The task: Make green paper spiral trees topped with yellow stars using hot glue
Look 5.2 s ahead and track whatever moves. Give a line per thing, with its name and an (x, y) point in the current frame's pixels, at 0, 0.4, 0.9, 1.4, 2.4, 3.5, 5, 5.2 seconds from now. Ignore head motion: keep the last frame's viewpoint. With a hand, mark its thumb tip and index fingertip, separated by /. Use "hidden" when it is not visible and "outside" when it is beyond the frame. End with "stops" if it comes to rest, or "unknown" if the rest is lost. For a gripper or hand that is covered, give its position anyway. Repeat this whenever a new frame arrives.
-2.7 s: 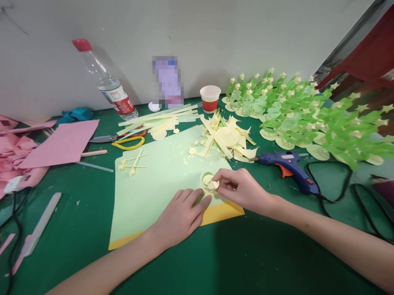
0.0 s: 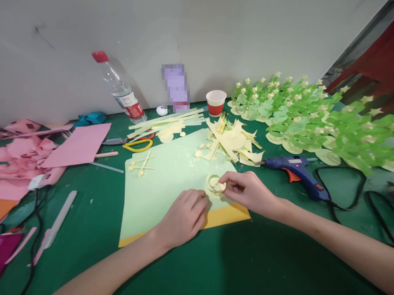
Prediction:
red and yellow handled scissors: (129, 142) (129, 142) (129, 142) (129, 142) (129, 142) (130, 133) (169, 123) (169, 123)
bunch of pale green paper strips: (167, 121) (167, 121) (173, 115) (174, 113) (174, 114) (164, 117) stops
left hand: (205, 211)/(211, 205) (147, 131)/(147, 131) (154, 132)/(151, 132) (155, 126)/(154, 123) (161, 129)/(162, 125) (128, 137)/(129, 142) (171, 135)/(174, 141) (192, 187)/(193, 195)

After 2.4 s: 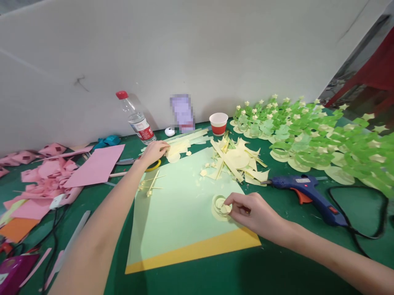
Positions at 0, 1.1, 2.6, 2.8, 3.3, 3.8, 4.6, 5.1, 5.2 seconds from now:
red and yellow handled scissors: (147, 163) (142, 157) (177, 145) stops
bunch of pale green paper strips: (181, 137) (172, 141) stops
left hand: (169, 148)/(170, 145) (141, 159)/(141, 162) (178, 157)/(181, 162) (199, 208)/(199, 217) (210, 231)/(209, 236) (208, 231)/(209, 236) (216, 208)/(220, 208) (209, 207)/(221, 210) (209, 207)/(220, 210)

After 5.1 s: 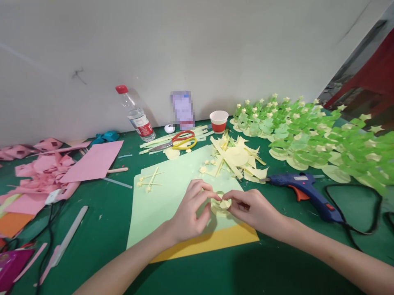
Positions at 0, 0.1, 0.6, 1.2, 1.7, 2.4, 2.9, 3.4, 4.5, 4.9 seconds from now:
pale green paper spiral tree with yellow star: (223, 204) (223, 204) (220, 204) (223, 206) (223, 205) (223, 205) (223, 204) (222, 205) (222, 200) (202, 218)
left hand: (209, 203)/(221, 205) (209, 203)/(220, 205) (204, 203)/(219, 201) (216, 208)/(222, 206) (219, 205)/(222, 207) (221, 203)/(222, 205) (220, 203)/(221, 203) (221, 205)/(220, 204) (191, 190)/(197, 183) (179, 193)/(190, 193)
right hand: (230, 207)/(221, 207) (228, 207)/(220, 207) (223, 208)/(216, 198) (230, 208)/(221, 209) (228, 207)/(220, 207) (228, 205)/(220, 204) (224, 205)/(221, 205) (225, 208)/(222, 205) (224, 201)/(225, 198) (204, 214)/(205, 213)

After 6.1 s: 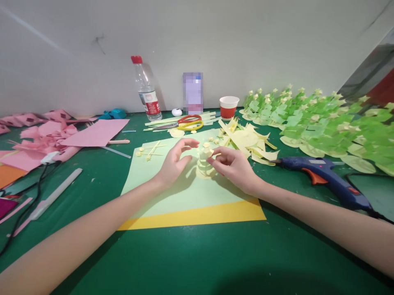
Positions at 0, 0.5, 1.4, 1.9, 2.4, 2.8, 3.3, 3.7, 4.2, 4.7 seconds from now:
left hand: (190, 156)/(198, 145) (198, 162)/(199, 153) (194, 185)/(206, 183) (193, 164)/(194, 160) (205, 159)/(205, 158) (206, 158)/(207, 157) (207, 159)/(209, 159) (205, 158)/(206, 158) (202, 155)/(199, 156) (205, 159)/(203, 160)
right hand: (207, 160)/(209, 162) (209, 162)/(209, 162) (210, 162)/(210, 162) (210, 162)/(209, 163) (210, 163)/(209, 164) (210, 162)/(209, 163) (212, 161)/(210, 155) (215, 159)/(213, 160) (216, 156)/(215, 157) (212, 159)/(211, 160)

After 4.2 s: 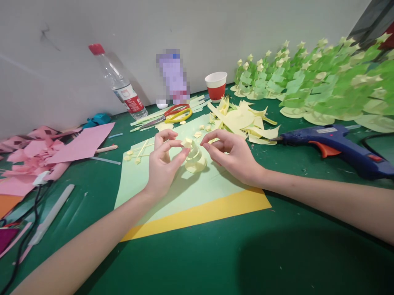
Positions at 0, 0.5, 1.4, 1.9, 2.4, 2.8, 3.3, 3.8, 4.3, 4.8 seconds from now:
left hand: (189, 149)/(186, 151) (193, 153)/(191, 155) (194, 153)/(191, 155) (184, 158)/(190, 148) (186, 158)/(190, 150) (186, 157)/(189, 150) (186, 152)/(189, 143) (191, 159)/(198, 152) (191, 161)/(204, 150) (191, 157)/(200, 143)
right hand: (204, 147)/(204, 150) (200, 152)/(199, 154) (197, 153)/(198, 157) (198, 155)/(195, 152) (196, 154)/(197, 152) (195, 154)/(197, 155) (196, 152)/(195, 154) (194, 152)/(191, 153) stops

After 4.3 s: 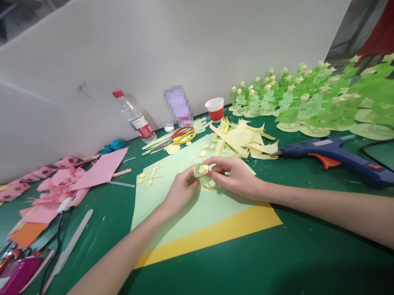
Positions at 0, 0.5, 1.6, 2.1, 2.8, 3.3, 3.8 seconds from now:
left hand: (200, 181)/(211, 169) (200, 176)/(207, 163) (193, 173)/(199, 167) (193, 175)/(201, 170) (192, 175)/(201, 170) (191, 171)/(198, 165) (190, 174)/(199, 167)

